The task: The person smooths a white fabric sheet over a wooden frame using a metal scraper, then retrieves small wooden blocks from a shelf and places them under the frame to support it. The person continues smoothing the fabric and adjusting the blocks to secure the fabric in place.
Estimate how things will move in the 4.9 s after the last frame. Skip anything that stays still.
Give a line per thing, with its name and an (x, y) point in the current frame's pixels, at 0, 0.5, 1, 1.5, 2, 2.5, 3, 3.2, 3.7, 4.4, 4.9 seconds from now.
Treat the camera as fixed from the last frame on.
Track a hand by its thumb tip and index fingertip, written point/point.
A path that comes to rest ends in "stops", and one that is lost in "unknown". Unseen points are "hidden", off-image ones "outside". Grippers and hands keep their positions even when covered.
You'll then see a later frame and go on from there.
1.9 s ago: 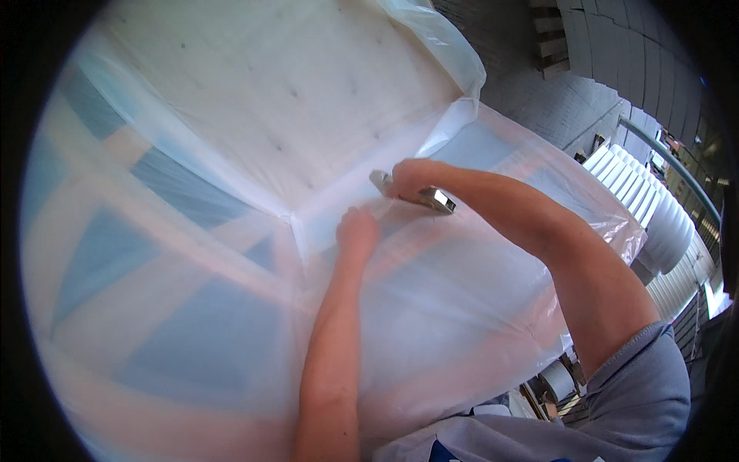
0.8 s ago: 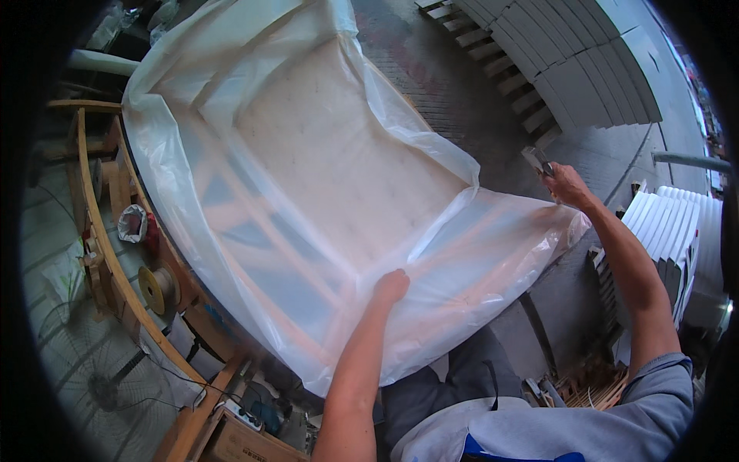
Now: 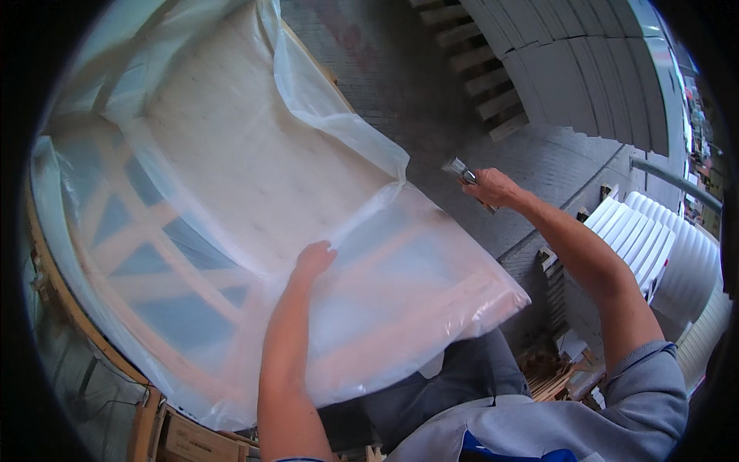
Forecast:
metal staple gun: (469, 180) (454, 183) (423, 180) (425, 190) (421, 186) (421, 192) (425, 196) (425, 197) (466, 170) (548, 216) (493, 123)
translucent white plastic sheet: (248, 208) (276, 226) (283, 225) (288, 224) (291, 226) (294, 221) (287, 223) (274, 224) (273, 210) (259, 187) (273, 198)
left hand: (334, 251)/(327, 246) (371, 222)/(367, 214) (402, 215)/(408, 207) (410, 219)/(416, 209) (412, 218)/(418, 208) (412, 215)/(418, 208) (357, 207)/(352, 207) (342, 221)/(333, 229) (396, 176)/(391, 169) (427, 182)/(427, 180) (453, 171)/(449, 169)
right hand: (465, 186)/(473, 187) (453, 189)/(461, 192) (419, 184)/(430, 183) (417, 195)/(422, 192) (421, 192)/(420, 187) (415, 199)/(418, 191) (412, 201)/(417, 195) (411, 201)/(417, 193) (463, 170)/(472, 178) (548, 223)/(554, 225) (499, 135)/(502, 127)

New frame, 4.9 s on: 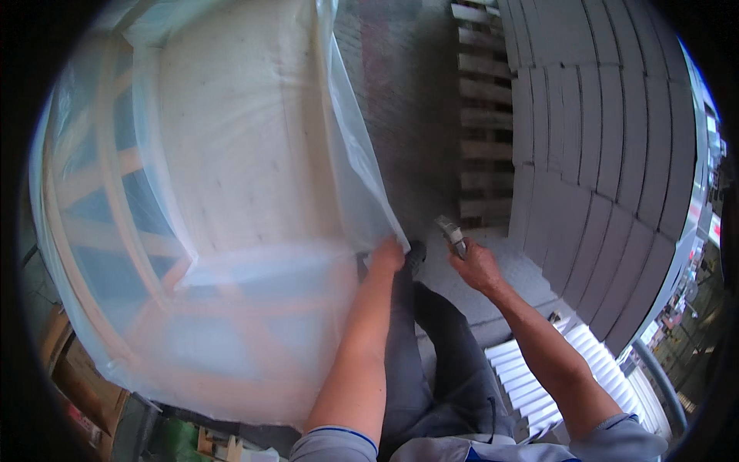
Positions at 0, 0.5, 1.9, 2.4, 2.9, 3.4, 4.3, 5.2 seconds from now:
metal staple gun: (454, 238) (363, 180) (327, 35) (332, 32) (502, 168) (512, 159) (353, 451) (250, 439)
translucent white plastic sheet: (219, 196) (233, 209) (250, 125) (246, 123) (187, 127) stops
left hand: (398, 254)/(396, 248) (414, 238)/(414, 236) (306, 133)/(281, 135) (308, 134)/(281, 136) (342, 154)/(329, 160) (446, 261)/(443, 259) (364, 458)/(372, 441) (262, 449)/(270, 442)
right hand: (452, 254)/(463, 245) (369, 177)/(371, 176) (315, 35)/(332, 38) (317, 27)/(338, 34) (489, 162)/(508, 168) (517, 180)/(530, 170) outside/(372, 446) (206, 416)/(214, 410)

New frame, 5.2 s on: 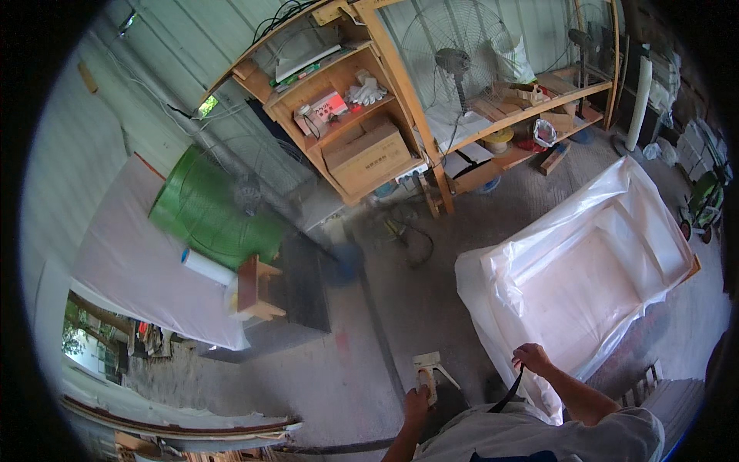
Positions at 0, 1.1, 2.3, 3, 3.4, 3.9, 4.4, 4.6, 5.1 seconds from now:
metal staple gun: (428, 375) (418, 219) (521, 152) (549, 97) (552, 90) hidden hidden hidden hidden
left hand: (425, 388)/(426, 393) (409, 232)/(406, 242) (511, 161)/(506, 167) (549, 102)/(549, 105) (559, 105)/(553, 114) (599, 131)/(596, 133) (632, 145)/(627, 143) (652, 151)/(648, 150) (641, 159)/(636, 159)
right hand: (516, 352)/(515, 356) (531, 281)/(528, 284) (573, 252)/(568, 254) (605, 231)/(601, 233) (607, 211)/(603, 212) (637, 213)/(633, 217) (631, 216)/(627, 220) (644, 206)/(644, 212) (672, 238)/(669, 241)

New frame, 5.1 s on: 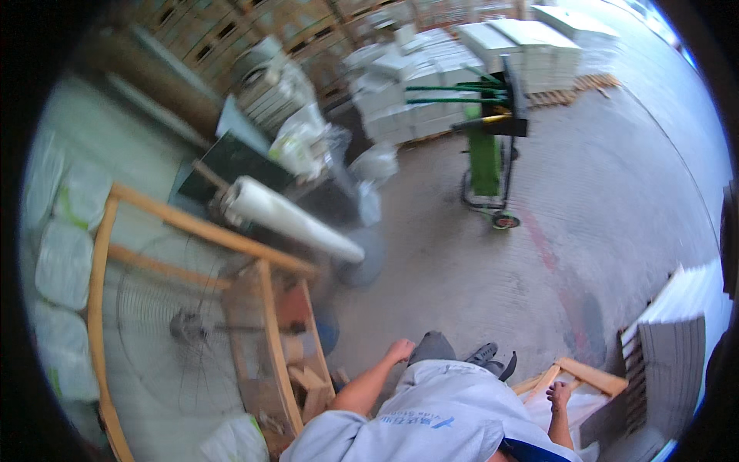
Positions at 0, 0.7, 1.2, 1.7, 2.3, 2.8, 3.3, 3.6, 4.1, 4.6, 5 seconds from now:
white plastic bag with green print: (234, 442) (234, 442) (234, 442) (234, 442) (234, 458) (241, 446) (251, 449) (253, 445) (254, 443) (253, 440) (237, 452)
left hand: (414, 345)/(410, 350) (376, 362)/(379, 366) (453, 427)/(456, 427) (432, 433)/(431, 428) (433, 442)/(432, 436) (360, 459)/(361, 459) outside (265, 459)/(269, 459) outside stops
right hand: (555, 382)/(553, 384) (510, 310)/(512, 313) (450, 272)/(452, 275) (350, 391)/(356, 390) outside/(236, 460) (245, 451)/(245, 451) (256, 449)/(256, 446) (260, 448)/(263, 444) (258, 442)/(254, 439) (249, 449)/(246, 443) (225, 455)/(232, 455)

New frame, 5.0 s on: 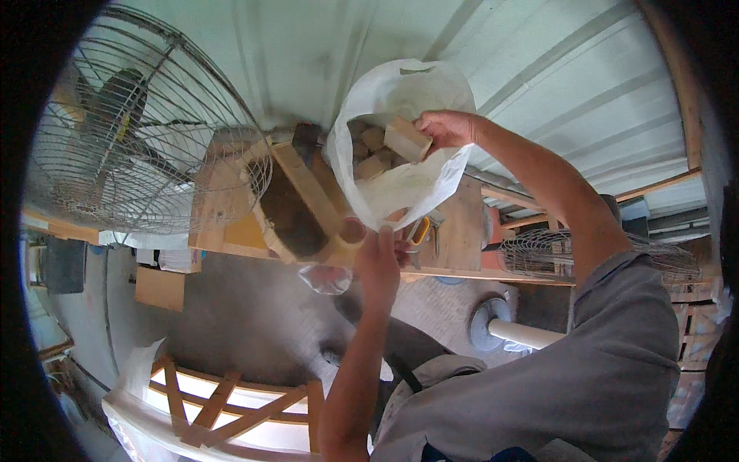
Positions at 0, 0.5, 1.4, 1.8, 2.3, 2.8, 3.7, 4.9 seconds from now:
white plastic bag with green print: (401, 144) (387, 157) stops
small wooden block: (406, 140) (402, 223) (400, 306) (390, 311) (389, 323) (383, 330) (365, 383) outside
small wooden block: hidden hidden hidden (379, 140) hidden hidden hidden outside
left hand: (386, 227)/(399, 239) (375, 242)/(400, 235) (379, 291)/(399, 285) (366, 297)/(385, 288) (369, 317)/(378, 307) (367, 331)/(364, 320) (337, 380)/(345, 366) outside
right hand: (416, 125)/(404, 138) (412, 212)/(392, 210) (410, 139)/(413, 136) (379, 132)/(379, 134) (385, 144)/(378, 130) (383, 147)/(372, 133) (399, 168)/(366, 152) outside

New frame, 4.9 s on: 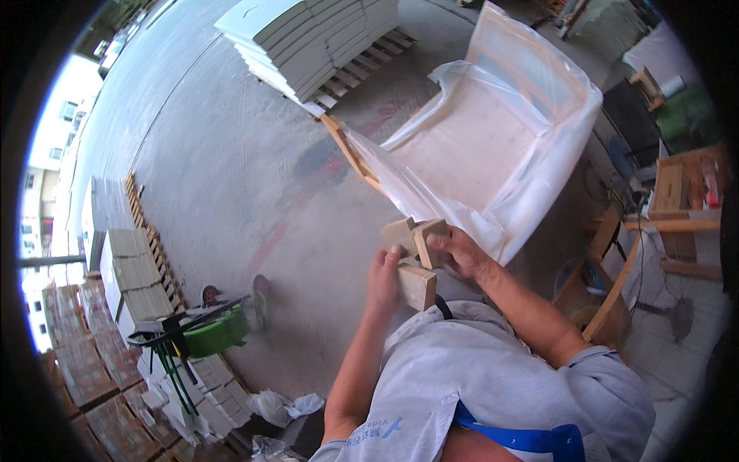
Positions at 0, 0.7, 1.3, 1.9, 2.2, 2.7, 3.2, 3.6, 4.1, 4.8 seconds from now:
small wooden block: (416, 286) (312, 229) (285, 192) (263, 118) (247, 105) (252, 101) (264, 103) (268, 111) (300, 127) (318, 125)
small wooden block: (400, 236) (303, 188) (286, 153) (269, 93) (263, 83) (273, 80) (287, 88) (296, 105) (323, 122) (339, 122)
small wooden block: (433, 243) (327, 176) (304, 142) (284, 88) (283, 72) (296, 66) (300, 73) (311, 96) (316, 154) (341, 179)
left hand: (394, 248)/(401, 248) (300, 200)/(296, 191) (288, 163)/(291, 156) (269, 95)/(277, 95) (259, 81)/(269, 86) (266, 79)/(278, 82) (280, 86)/(289, 93) (291, 104)/(299, 104) (317, 124)/(324, 117) (332, 118)/(339, 123)
right hand: (430, 240)/(418, 224) (325, 171)/(324, 167) (299, 137)/(304, 136) (277, 92)/(287, 87) (294, 65)/(281, 69) (295, 63)/(301, 64) (297, 71)/(306, 75) (308, 91)/(316, 100) (321, 152)/(313, 155) (350, 184)/(349, 177)

